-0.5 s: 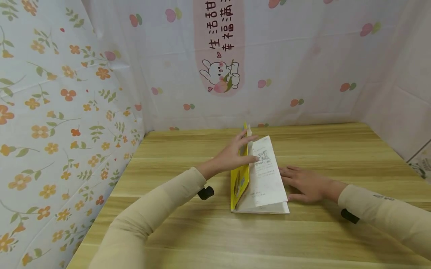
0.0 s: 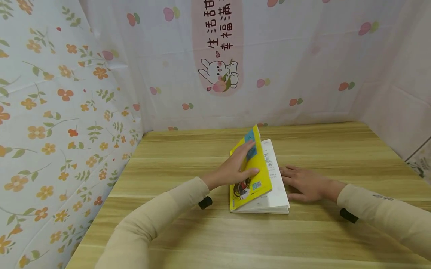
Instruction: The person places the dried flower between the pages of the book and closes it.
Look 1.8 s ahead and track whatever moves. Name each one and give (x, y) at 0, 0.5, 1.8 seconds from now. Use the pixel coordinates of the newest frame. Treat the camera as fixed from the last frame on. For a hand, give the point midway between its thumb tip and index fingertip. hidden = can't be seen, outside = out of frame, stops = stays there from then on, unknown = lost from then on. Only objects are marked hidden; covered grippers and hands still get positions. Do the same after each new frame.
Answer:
left hand: (260, 155) (247, 176) unknown

